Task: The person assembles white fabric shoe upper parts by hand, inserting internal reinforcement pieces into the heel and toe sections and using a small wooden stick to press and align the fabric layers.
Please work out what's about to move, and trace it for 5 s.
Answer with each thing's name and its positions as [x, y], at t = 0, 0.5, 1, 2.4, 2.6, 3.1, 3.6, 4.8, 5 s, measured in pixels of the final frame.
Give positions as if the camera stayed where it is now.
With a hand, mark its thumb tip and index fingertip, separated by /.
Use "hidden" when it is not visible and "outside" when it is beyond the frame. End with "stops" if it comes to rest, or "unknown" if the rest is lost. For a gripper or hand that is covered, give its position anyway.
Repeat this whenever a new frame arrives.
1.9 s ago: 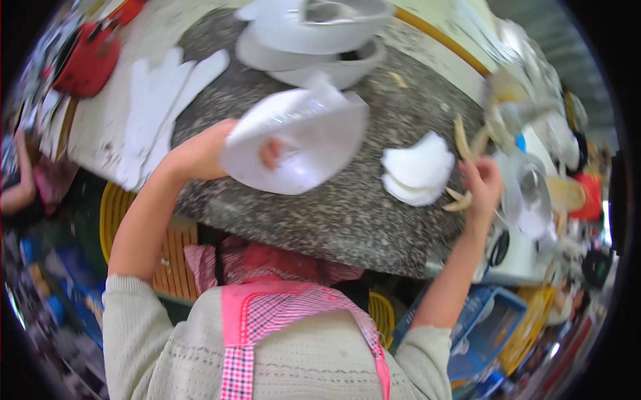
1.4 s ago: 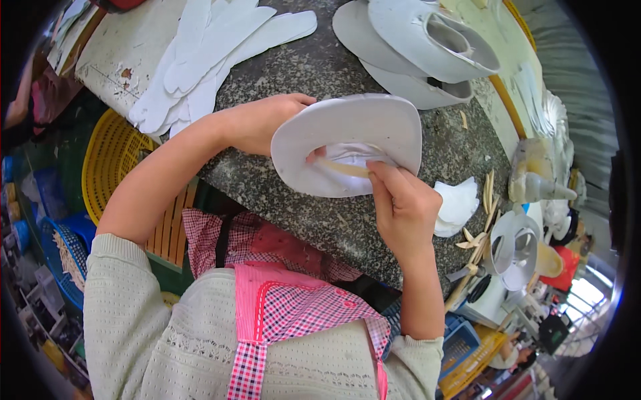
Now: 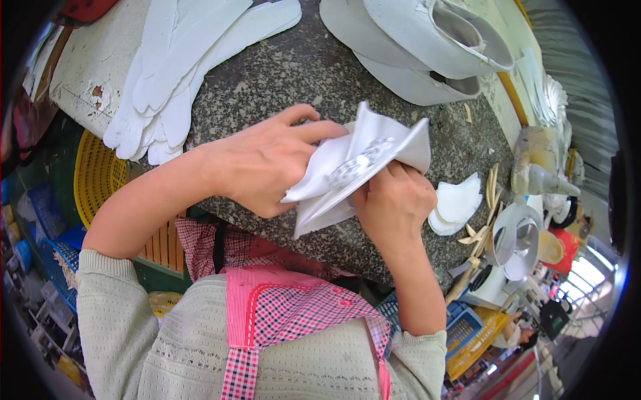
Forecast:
white shoe upper with rhinestone bow: [356, 168] [370, 163] [389, 149] [410, 273] [423, 250] [446, 226] [424, 222] [420, 209] [411, 206]
left hand: [301, 192]/[337, 175] [317, 199]/[345, 177] [328, 188]/[334, 172] [431, 266]/[436, 243] [433, 268]/[455, 233] [393, 267]/[402, 243] [368, 253]/[392, 232] [361, 237]/[373, 203] [372, 237]/[371, 215]
right hand: [364, 171]/[371, 161] [374, 172]/[377, 163] [377, 159]/[380, 156] [409, 317]/[429, 239] [421, 302]/[440, 222] [413, 265]/[446, 213] [430, 244]/[437, 185] [364, 256]/[387, 218] [379, 249]/[394, 208]

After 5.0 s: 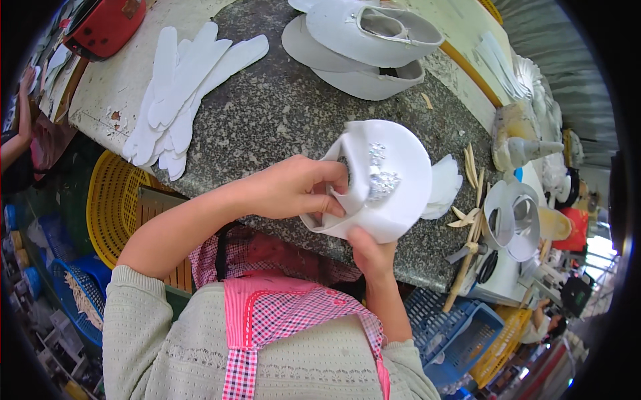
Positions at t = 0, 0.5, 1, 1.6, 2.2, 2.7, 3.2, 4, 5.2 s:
white shoe upper with rhinestone bow: [376, 180] [381, 181] [371, 186] [378, 179] [374, 193] [374, 186] [382, 173] [354, 207] [366, 196]
left hand: [342, 210]/[342, 194] [347, 224]/[349, 200] [334, 224]/[338, 209] [353, 216]/[351, 207] [346, 220]/[358, 203] [344, 191]/[340, 170] [362, 220]/[366, 193] [348, 235]/[342, 220] [361, 231]/[358, 213]
right hand: [352, 222]/[363, 189] [376, 214]/[395, 182] [389, 208]/[396, 179] [371, 208]/[397, 186] [415, 211]/[414, 181] [405, 213]/[406, 179] [399, 210]/[407, 179] [401, 213]/[382, 180] [387, 205]/[396, 184]

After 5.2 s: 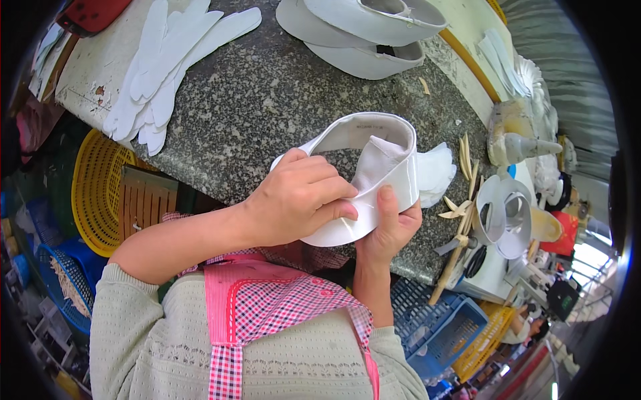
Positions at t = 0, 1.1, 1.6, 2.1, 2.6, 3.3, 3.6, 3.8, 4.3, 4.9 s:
white shoe upper with rhinestone bow: [356, 178] [303, 168] [311, 152] [329, 145] [358, 268] [357, 144] [348, 150] [349, 156] [358, 149] [355, 150]
left hand: [349, 215]/[346, 196] [341, 147]/[345, 144] [335, 200]/[336, 161] [304, 157]/[304, 150] [346, 266]/[334, 219] [304, 164]/[321, 158] [299, 183]/[320, 170] [299, 188]/[316, 174] [340, 179]/[349, 166] [342, 164]/[350, 159]
right hand: [378, 189]/[389, 168] [352, 193]/[340, 153] [381, 188]/[354, 147] [334, 173]/[331, 160] [369, 287]/[393, 264] [361, 203]/[364, 181] [348, 208]/[354, 177] [351, 214]/[353, 184] [346, 212]/[351, 184] [338, 213]/[345, 186]

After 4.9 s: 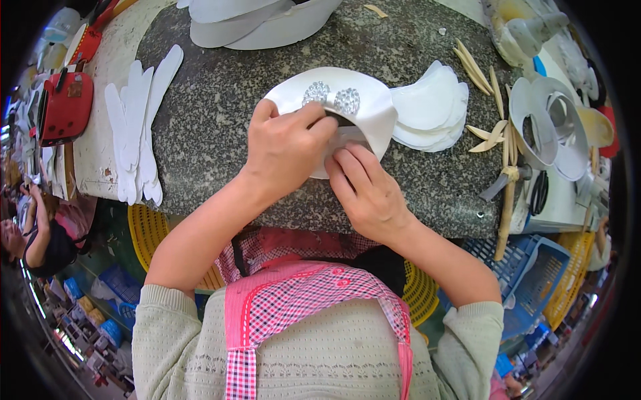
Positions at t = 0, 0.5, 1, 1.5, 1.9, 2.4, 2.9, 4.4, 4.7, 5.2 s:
white shoe upper with rhinestone bow: [333, 115] [310, 115] [324, 100] [301, 46] [255, 97] [259, 112] [256, 118] [254, 117] [267, 112] [260, 111]
left hand: [326, 136]/[331, 127] [271, 160]/[299, 138] [260, 155]/[273, 142] [262, 172]/[278, 131] [238, 137]/[245, 106] [256, 185]/[268, 141] [265, 177]/[275, 149] [247, 185]/[254, 161] [266, 189]/[271, 163] [275, 179]/[279, 141]
right hand: [345, 190]/[339, 159] [321, 183]/[327, 159] [337, 180]/[367, 140] [292, 124]/[297, 111] [286, 161]/[291, 142] [296, 168]/[298, 148] [298, 161]/[298, 146] [308, 173]/[296, 157] [319, 152]/[311, 140] [315, 163]/[295, 138]

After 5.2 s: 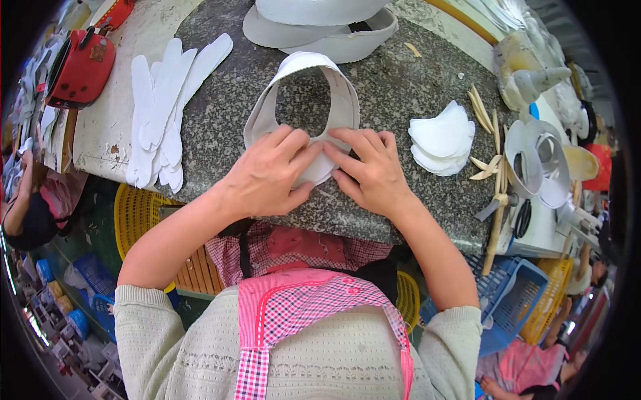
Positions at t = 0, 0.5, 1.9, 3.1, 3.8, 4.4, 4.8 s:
white shoe upper with rhinestone bow: [302, 118] [305, 110] [292, 110] [294, 115] [307, 121] [314, 125] [299, 122]
left hand: [306, 183]/[319, 148] [302, 175]/[316, 145] [296, 164]/[297, 157] [283, 124]/[285, 123] [279, 184]/[296, 156] [279, 156]/[300, 139] [277, 176]/[286, 159]
right hand: [342, 174]/[331, 149] [347, 174]/[336, 156] [313, 155]/[322, 152] [302, 149]/[313, 126] [342, 175]/[326, 161] [356, 152]/[355, 141] [334, 189]/[330, 171]

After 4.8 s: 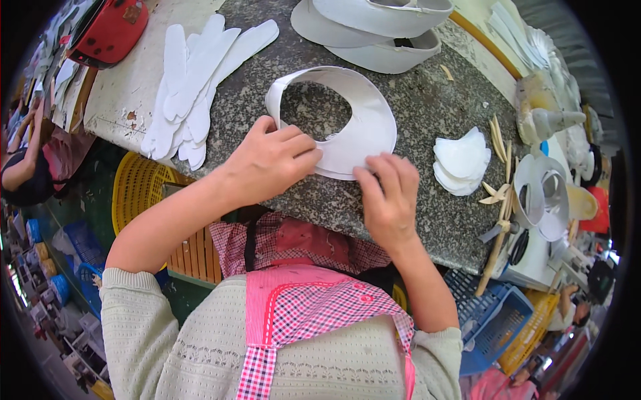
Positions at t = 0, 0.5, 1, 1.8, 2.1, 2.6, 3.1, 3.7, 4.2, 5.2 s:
white shoe upper with rhinestone bow: [333, 122] [319, 113] [306, 125] [306, 123] [307, 126] [318, 121] [369, 172] [384, 213] [395, 247] [603, 273]
left hand: [301, 171]/[313, 156] [307, 158]/[315, 150] [299, 144]/[300, 138] [282, 179]/[292, 150] [281, 186]/[292, 157] [288, 171]/[314, 145] [331, 174]/[334, 157] [375, 217]/[411, 170] [365, 200]/[345, 179] [358, 108]/[362, 109]
right hand: [356, 193]/[356, 174] [324, 201]/[322, 167] [320, 199]/[316, 168] [325, 169]/[310, 149] [323, 178]/[307, 149] [385, 174]/[378, 159] [413, 197]/[401, 159] [379, 228]/[385, 197] [417, 257]/[416, 235] [571, 258]/[575, 248]

